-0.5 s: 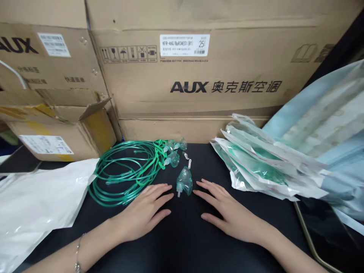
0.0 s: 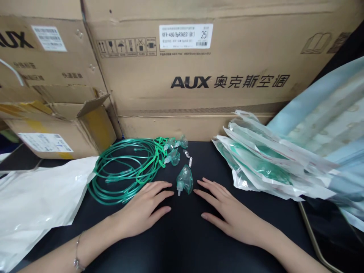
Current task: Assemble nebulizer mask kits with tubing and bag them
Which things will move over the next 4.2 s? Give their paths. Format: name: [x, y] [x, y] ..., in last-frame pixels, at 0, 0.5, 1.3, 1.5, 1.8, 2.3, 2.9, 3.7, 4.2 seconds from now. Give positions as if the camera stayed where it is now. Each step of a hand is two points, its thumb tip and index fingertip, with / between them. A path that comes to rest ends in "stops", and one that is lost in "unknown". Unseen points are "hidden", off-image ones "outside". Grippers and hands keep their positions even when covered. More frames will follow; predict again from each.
green elastic strap: hidden hidden hidden hidden [160, 148] [156, 110] [123, 58] [206, 168] [201, 170]
left hand: [168, 207]/[176, 195] [168, 208]/[176, 195] [161, 172]/[168, 175] [162, 163]/[165, 166] [159, 146]/[159, 147] [157, 76]/[155, 79] unknown
right hand: [204, 214]/[193, 192] [204, 214]/[194, 192] [199, 183]/[195, 182] [192, 176]/[188, 173] [192, 181]/[188, 180] [193, 172]/[190, 166] [164, 134]/[164, 133] [226, 145]/[225, 150] [207, 164]/[202, 160]

